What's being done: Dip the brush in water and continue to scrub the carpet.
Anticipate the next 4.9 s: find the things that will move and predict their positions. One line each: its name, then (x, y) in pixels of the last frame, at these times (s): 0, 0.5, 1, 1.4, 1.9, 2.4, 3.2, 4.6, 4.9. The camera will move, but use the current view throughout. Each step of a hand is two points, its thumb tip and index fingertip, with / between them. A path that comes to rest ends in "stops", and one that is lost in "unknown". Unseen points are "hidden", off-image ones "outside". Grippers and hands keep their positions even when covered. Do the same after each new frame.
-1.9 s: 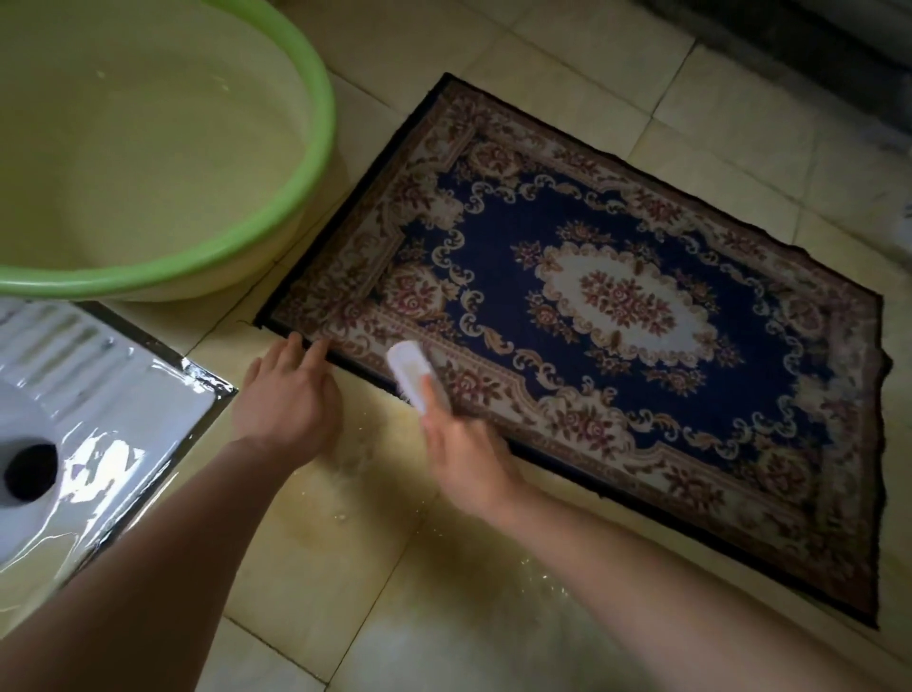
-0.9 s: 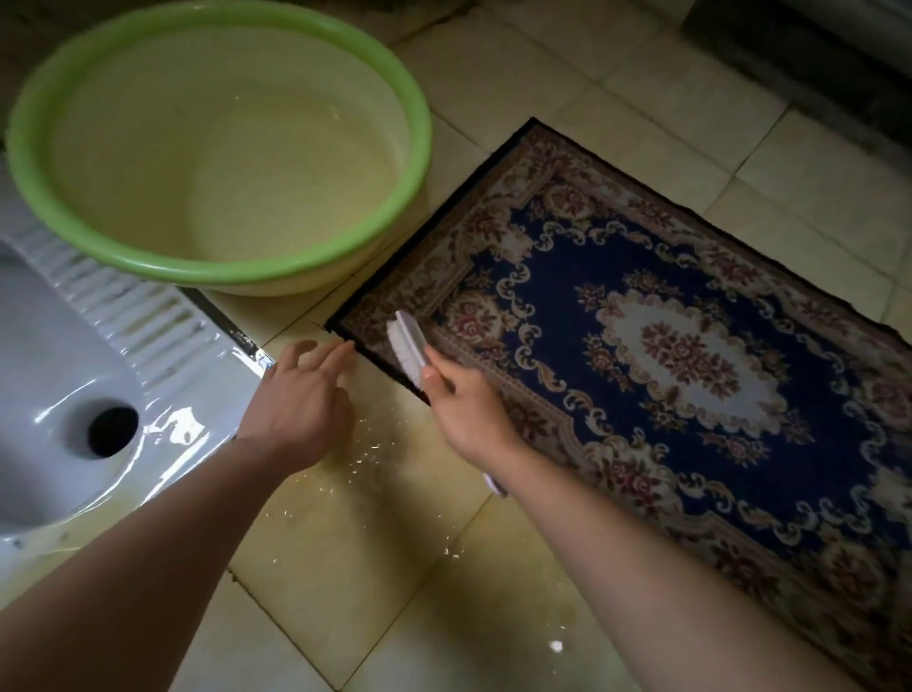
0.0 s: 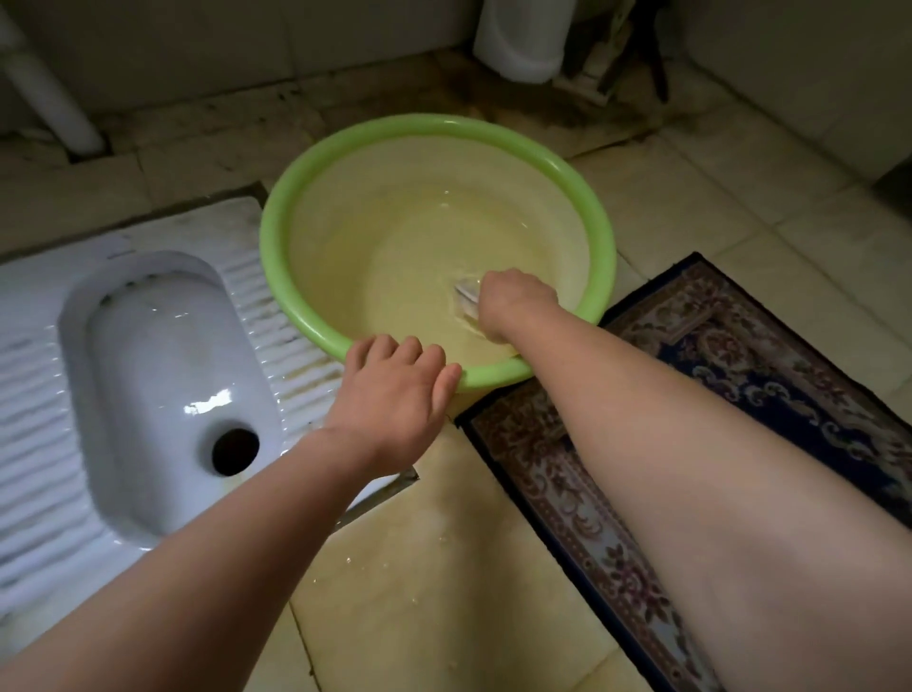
white scrub brush: (472, 298) (474, 307) (596, 496) (615, 475) (610, 550) (665, 645) outside outside outside
left hand: (457, 365)/(437, 376) (457, 363)/(434, 371) (461, 514)/(483, 443) (509, 515)/(506, 457) (505, 510)/(504, 455) (565, 581)/(560, 512) (601, 623)/(596, 549) outside/(695, 637) outside/(700, 645)
right hand: (489, 304)/(490, 293) (484, 299)/(496, 322) (617, 490)/(595, 460) (640, 486)/(628, 456) (629, 572)/(623, 525) (697, 663)/(675, 609) outside/(788, 680) outside outside

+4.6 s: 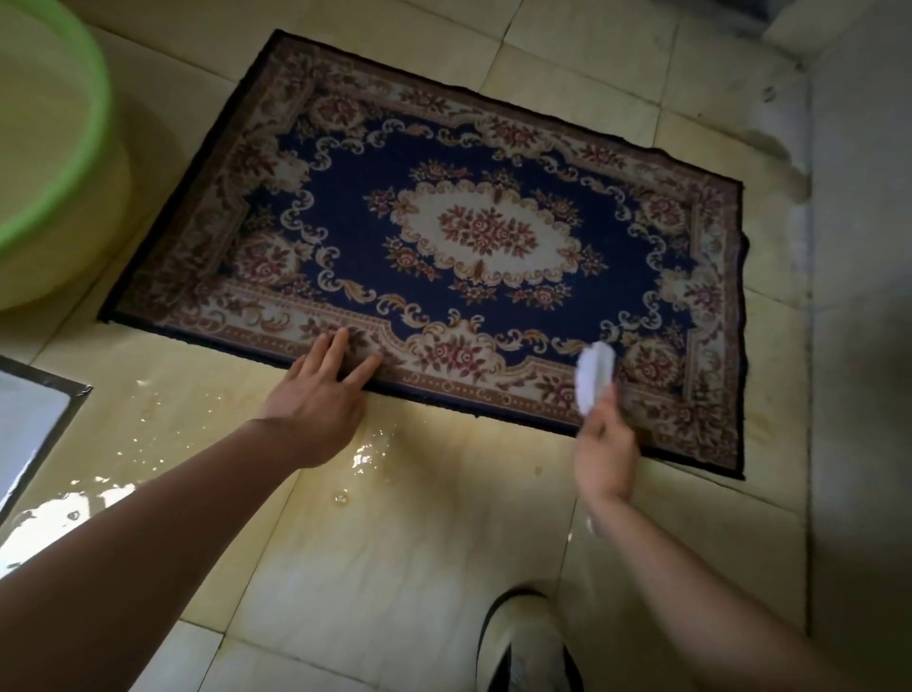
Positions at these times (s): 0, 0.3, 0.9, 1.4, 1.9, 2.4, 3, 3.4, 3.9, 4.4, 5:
white scrub brush: (596, 388) (611, 384) (708, 445) (610, 426) (528, 432) (509, 413) (574, 353) (535, 333) (500, 337) (384, 365) (340, 362)
left hand: (366, 390)/(377, 338) (386, 392)/(390, 341) (394, 386)/(389, 345) (396, 386)/(388, 351) (394, 387)/(387, 349) (385, 392)/(386, 344) (377, 387)/(386, 344) (341, 377)/(337, 328) (280, 367)/(282, 326) (257, 368)/(236, 328) (217, 361)/(217, 322)
right hand: (598, 407)/(605, 380) (630, 401)/(630, 372) (710, 457)/(710, 455) (621, 452)/(632, 425) (541, 459)/(546, 417) (528, 436)/(524, 393) (579, 369)/(585, 339) (548, 348)/(552, 317) (508, 360)/(522, 322) (402, 385)/(411, 342) (363, 374)/(358, 335)

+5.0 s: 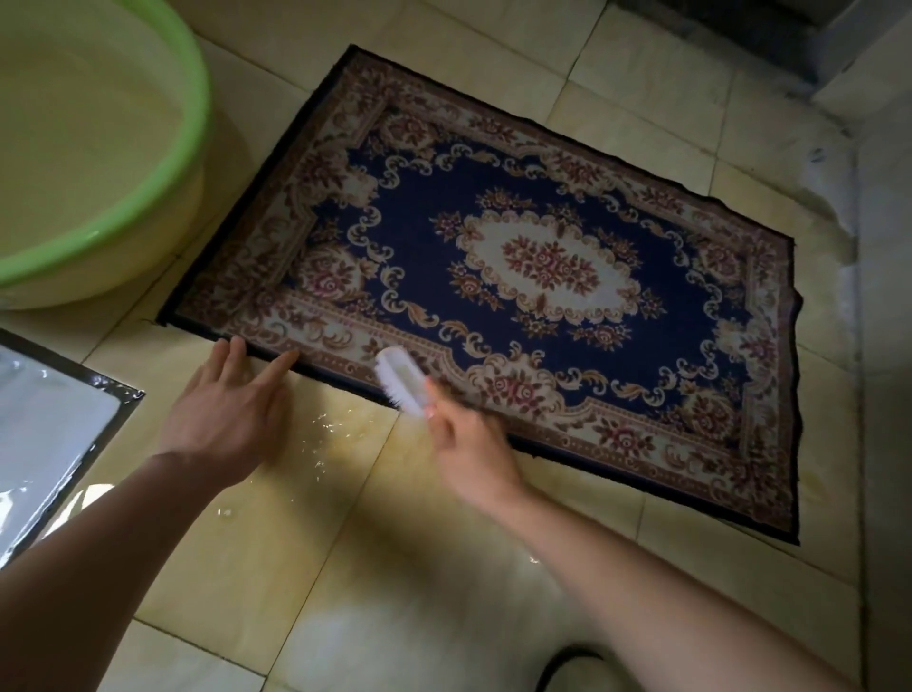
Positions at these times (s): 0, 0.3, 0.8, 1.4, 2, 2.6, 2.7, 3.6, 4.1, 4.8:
white scrub brush: (408, 390) (360, 401) (288, 422) (414, 287) (248, 365) (259, 264) (318, 203) (282, 330) (435, 380) (754, 495)
left hand: (285, 378)/(283, 336) (257, 368)/(251, 340) (240, 362)/(245, 340) (216, 357)/(227, 336) (190, 337)/(201, 324) (171, 362)/(180, 342) (168, 363)/(176, 339) (181, 358)/(173, 308) (358, 386)/(358, 331) (499, 436)/(507, 386)
right hand: (432, 405)/(427, 363) (371, 426)/(379, 377) (314, 436)/(310, 393) (417, 305)/(425, 276) (273, 378)/(266, 338) (292, 262)/(276, 259) (324, 220)/(325, 219) (308, 350)/(298, 307) (436, 390)/(456, 352) (747, 516)/(762, 491)

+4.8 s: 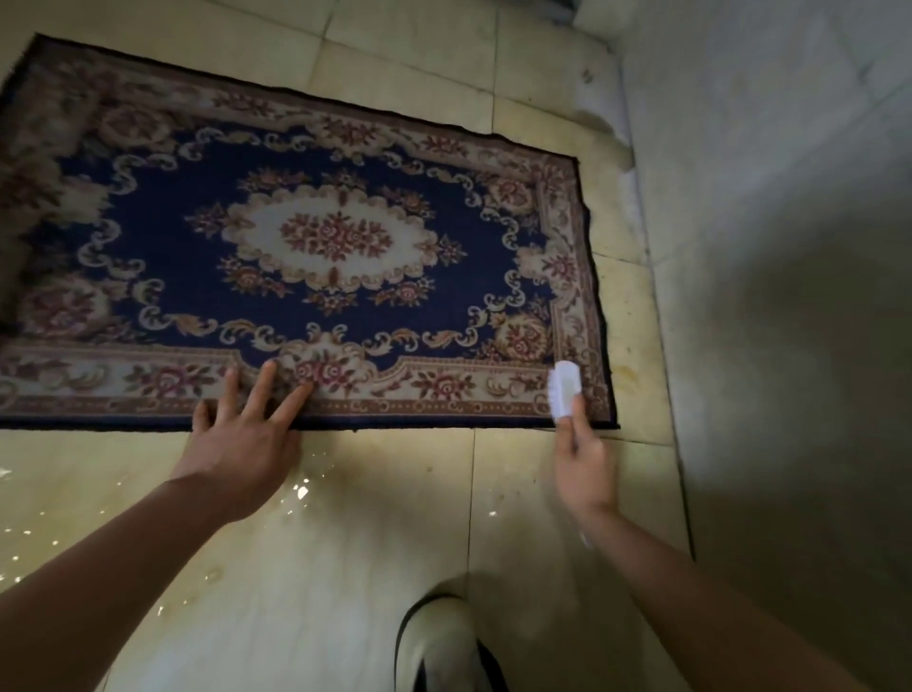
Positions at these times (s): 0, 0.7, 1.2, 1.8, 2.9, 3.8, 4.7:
white scrub brush: (567, 398) (605, 372) (514, 380) (394, 414) (387, 354) (282, 342) (178, 310)
left hand: (303, 424)/(305, 371) (297, 427)/(300, 370) (296, 427)/(303, 371) (272, 417)/(279, 370) (135, 425)/(138, 382) (25, 437)/(4, 395) outside/(6, 401)
right hand: (562, 419)/(575, 393) (607, 379)/(610, 363) (517, 402)/(528, 366) (421, 426)/(406, 387) (389, 379)/(397, 337) (288, 367)/(300, 323) (182, 333)/(191, 291)

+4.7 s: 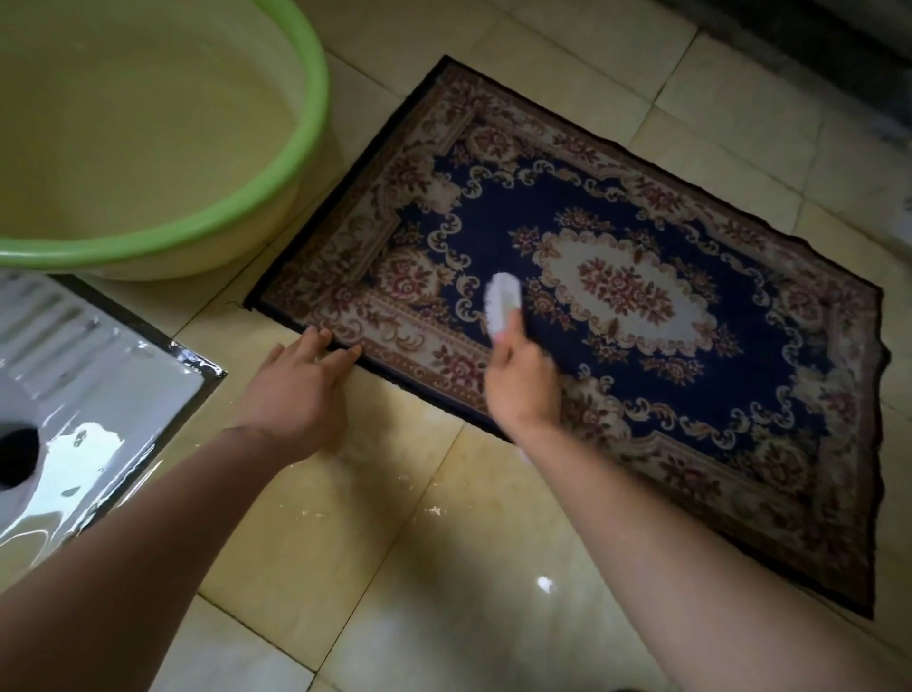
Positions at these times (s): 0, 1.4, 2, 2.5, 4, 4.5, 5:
white scrub brush: (503, 315) (308, 322) (338, 269) (435, 251) (432, 441) (570, 428) (785, 542)
left hand: (339, 371)/(357, 337) (271, 347)/(279, 335) (236, 350)/(247, 300) (264, 342)/(251, 282) (360, 413)/(371, 340) (466, 409)/(460, 354) (530, 449)/(532, 394)
right hand: (503, 337)/(516, 302) (327, 336)/(321, 305) (364, 272)/(347, 248) (434, 273)/(434, 235) (458, 455)/(436, 411) (583, 449)/(576, 411) (774, 575)/(796, 542)

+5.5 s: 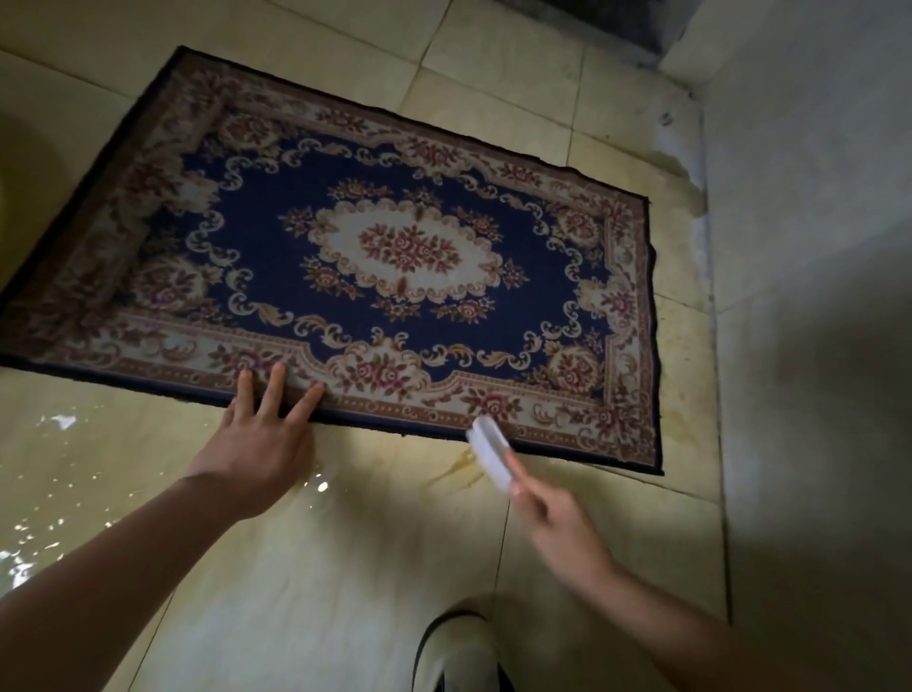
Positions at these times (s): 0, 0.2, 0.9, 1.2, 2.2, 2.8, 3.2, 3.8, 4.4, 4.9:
white scrub brush: (496, 461) (593, 394) (425, 411) (358, 431) (317, 358) (306, 327) (265, 315) (102, 363) (161, 217) (113, 238)
left hand: (315, 422)/(317, 372) (309, 420)/(314, 374) (282, 417)/(296, 375) (214, 406)/(201, 359) (149, 391)/(120, 350) (116, 390)/(122, 351) (51, 392)/(70, 350) outside/(16, 341) outside outside
right hand: (512, 482)/(502, 446) (584, 417)/(592, 390) (445, 439)/(431, 405) (367, 463)/(369, 416) (336, 367)/(332, 332) (309, 354)/(321, 318) (264, 341)/(279, 302) (122, 373)/(117, 342) (155, 230)/(167, 232) (113, 253)/(126, 252)

